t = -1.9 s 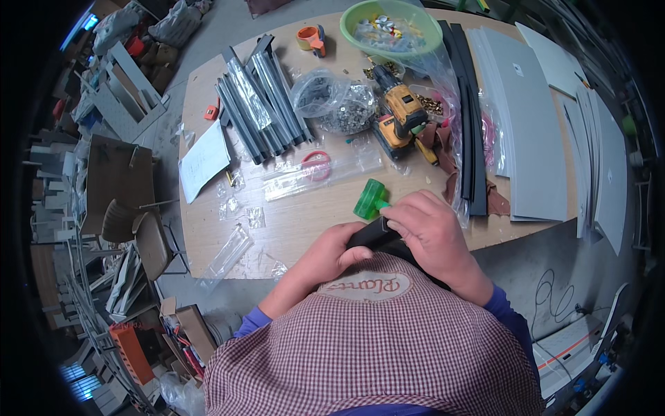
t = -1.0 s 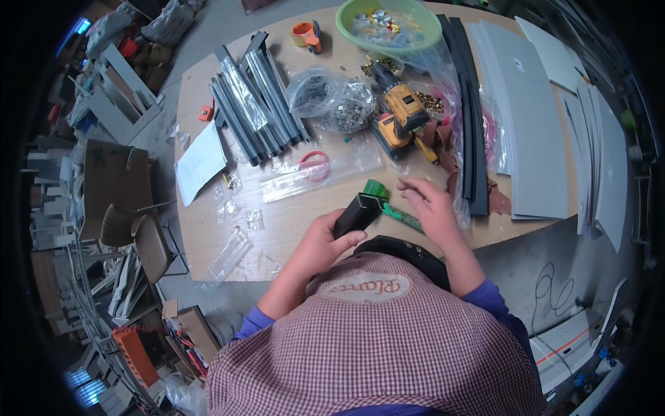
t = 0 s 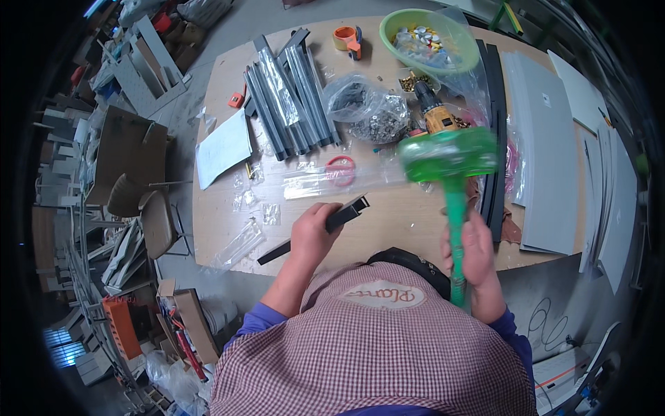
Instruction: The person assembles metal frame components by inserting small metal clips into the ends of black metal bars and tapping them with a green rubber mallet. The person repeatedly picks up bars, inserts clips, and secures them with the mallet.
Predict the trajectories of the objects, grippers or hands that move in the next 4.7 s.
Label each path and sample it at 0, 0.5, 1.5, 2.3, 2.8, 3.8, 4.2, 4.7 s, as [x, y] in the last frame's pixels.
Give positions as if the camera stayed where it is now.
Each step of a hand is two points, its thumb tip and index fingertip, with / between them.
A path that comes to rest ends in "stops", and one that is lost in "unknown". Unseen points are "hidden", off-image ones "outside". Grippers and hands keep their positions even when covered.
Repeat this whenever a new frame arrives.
green rubber mallet: [454, 192] [472, 196] [413, 226] [413, 226] [413, 226] [421, 233] [423, 209] [420, 205]
black metal bar: [322, 225] [324, 220] [340, 238] [368, 235] [383, 238] [342, 218] [318, 221] [318, 223]
left hand: [342, 225]/[340, 208] [340, 220]/[339, 201] [354, 249]/[362, 232] [386, 224]/[390, 221] [389, 240]/[395, 223] [369, 225]/[345, 202] [345, 217]/[325, 200] [348, 217]/[333, 198]
right hand: [461, 219]/[446, 214] [487, 223]/[460, 217] [421, 228]/[418, 211] [410, 212]/[408, 199] [412, 228]/[412, 218] [428, 251]/[435, 233] [438, 232]/[429, 231] [431, 221]/[424, 224]

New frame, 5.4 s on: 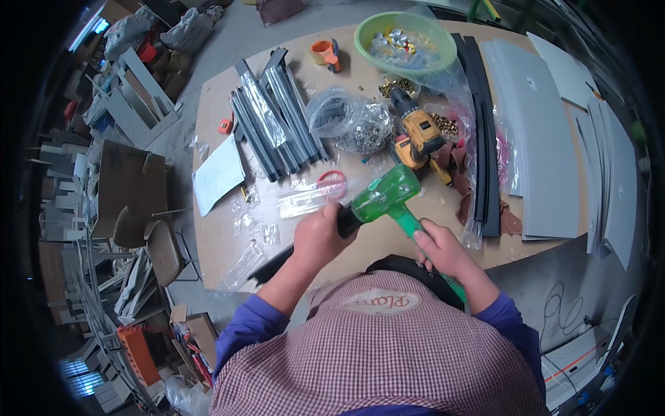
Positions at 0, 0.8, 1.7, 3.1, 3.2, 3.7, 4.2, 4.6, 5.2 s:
green rubber mallet: [405, 218] [422, 204] [441, 182] [447, 246] [447, 246] [415, 231] [403, 219] [409, 208] [415, 241]
black metal bar: [317, 235] [334, 218] [332, 216] [347, 265] [346, 264] [329, 258] [336, 229] [322, 251] [406, 176]
left hand: [353, 229]/[338, 210] [351, 224]/[331, 205] [350, 220]/[331, 199] [374, 232]/[385, 242] [375, 237]/[380, 242] [360, 237]/[357, 234] [350, 235]/[339, 224] [351, 238]/[344, 236] [383, 265]/[380, 253]
right hand: [416, 238]/[419, 240] [437, 220]/[428, 222] [460, 199]/[433, 206] [388, 222]/[389, 219] [393, 220]/[391, 217] [428, 245]/[434, 231] [422, 231]/[418, 237] [422, 236]/[425, 226] [386, 254]/[374, 232]

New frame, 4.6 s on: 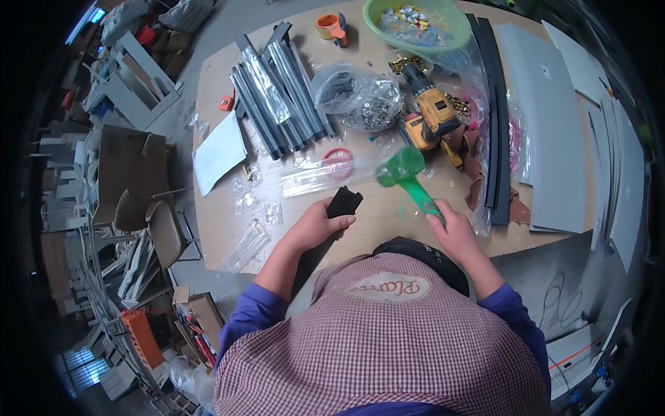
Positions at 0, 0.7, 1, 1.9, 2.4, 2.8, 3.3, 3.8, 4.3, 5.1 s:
green rubber mallet: [416, 190] [421, 224] stops
black metal bar: [324, 234] [415, 158] [455, 125] [498, 148] stops
black metal bar: [264, 81] [264, 81] [264, 81] [262, 81] [275, 135] [316, 146] [358, 172] [332, 195] [333, 211] [347, 220]
long clear plastic sleeve: hidden hidden hidden [271, 91] [278, 143] [317, 150] [356, 167] [253, 187] [210, 222] [170, 260]
left hand: [355, 222]/[348, 219] [388, 251]/[385, 238] [304, 187]/[304, 167] [299, 124]/[284, 128] [295, 167]/[300, 169] [339, 186]/[351, 172] [257, 166]/[292, 151] [246, 156]/[257, 146] [228, 188]/[244, 181] [176, 260]/[167, 258]
right hand: [429, 221]/[432, 211] [391, 239]/[380, 216] [473, 217]/[493, 205] [465, 204]/[466, 200] [397, 217]/[398, 210] [363, 223]/[371, 198] [417, 249]/[419, 219] [385, 241]/[395, 207] [392, 218]/[389, 217] [397, 208]/[396, 213]

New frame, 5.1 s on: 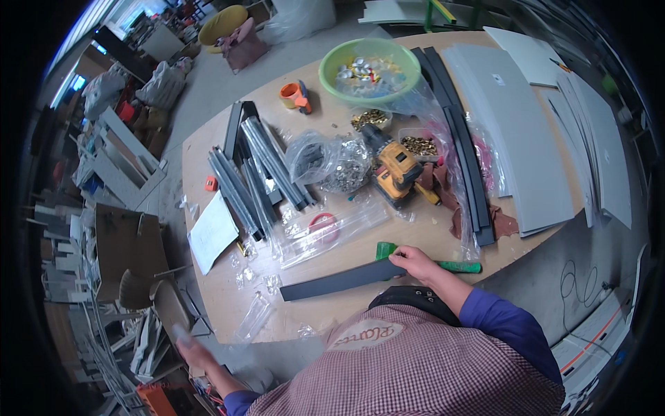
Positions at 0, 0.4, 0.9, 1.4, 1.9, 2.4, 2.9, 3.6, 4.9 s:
black metal bar: [343, 280] [316, 268] [326, 267] [313, 263] stops
long clear plastic sleeve: [183, 337] [255, 319] stops
small clear bag of clips: hidden hidden hidden [341, 231] [366, 235] [368, 283] [367, 281] [387, 231] [416, 238]
left hand: [189, 336]/[180, 335] [291, 230]/[283, 217] [310, 170]/[307, 169] [324, 228]/[325, 233] [352, 240]/[346, 230] [369, 273]/[368, 279] [356, 261]/[361, 268] [363, 230]/[366, 236] [376, 253]/[373, 230]
right hand: [389, 257]/[389, 261] [358, 254]/[363, 246] [362, 270]/[360, 248] [360, 231]/[358, 226] [377, 237]/[378, 232] [372, 278]/[378, 274] [370, 279]/[376, 277] [403, 232]/[407, 240] [417, 235]/[403, 226]

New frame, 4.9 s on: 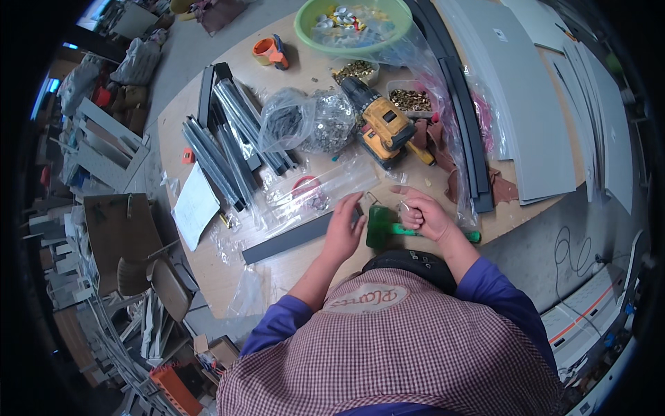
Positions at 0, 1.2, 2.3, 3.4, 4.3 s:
black metal bar: [302, 234] [300, 236] [344, 275] [275, 234] [331, 246]
small metal clip: hidden hidden [370, 232] [392, 199] [379, 210]
left hand: [364, 219]/[360, 194] [335, 230]/[331, 210] [358, 283]/[361, 261] [199, 237]/[217, 215] [351, 261]/[342, 248]
right hand: [409, 201]/[393, 190] [395, 217]/[395, 215] [376, 236]/[369, 227] [393, 210]/[395, 205] [378, 218]/[380, 218]

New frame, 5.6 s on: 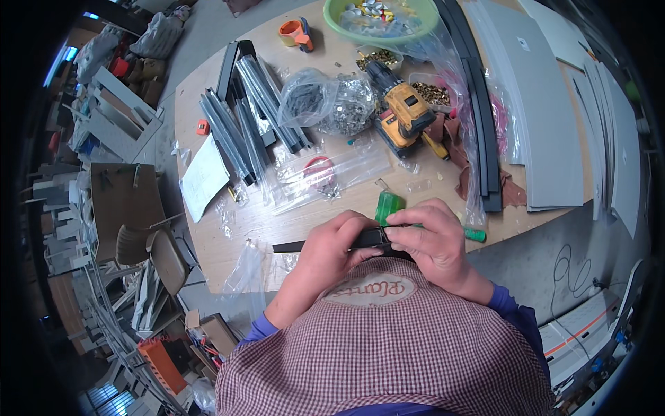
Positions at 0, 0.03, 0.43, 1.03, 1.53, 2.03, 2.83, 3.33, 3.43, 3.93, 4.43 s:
green rubber mallet: [400, 214] [400, 214] [400, 214] [400, 214] [400, 214] [400, 214] [400, 214] [400, 214] [400, 214] [410, 219] [416, 198]
black metal bar: [338, 242] [337, 242] [338, 241] [342, 243] [342, 242] [343, 242] [350, 238] [351, 238] [351, 238] [335, 225] [310, 229]
small metal clip: [383, 235] [383, 235] [384, 235] [380, 228] [378, 227] [381, 226] [367, 214] [368, 212] [368, 213] [365, 202] [340, 196]
left hand: [380, 252]/[373, 226] [380, 253]/[373, 227] [381, 253]/[373, 226] [380, 255]/[369, 229] [380, 253]/[367, 228] [382, 253]/[368, 229] [366, 239]/[370, 230] [369, 235]/[371, 231] [372, 237]/[369, 230] [366, 226]/[350, 204] [339, 216]/[322, 209]
right hand: [396, 244]/[390, 231] [396, 244]/[390, 231] [397, 241]/[390, 230] [396, 238]/[390, 228] [396, 238]/[390, 228] [389, 242]/[384, 218] [392, 228]/[385, 216] [391, 226]/[386, 215] [392, 226]/[386, 210] [420, 222]/[418, 192] [430, 227]/[427, 217]

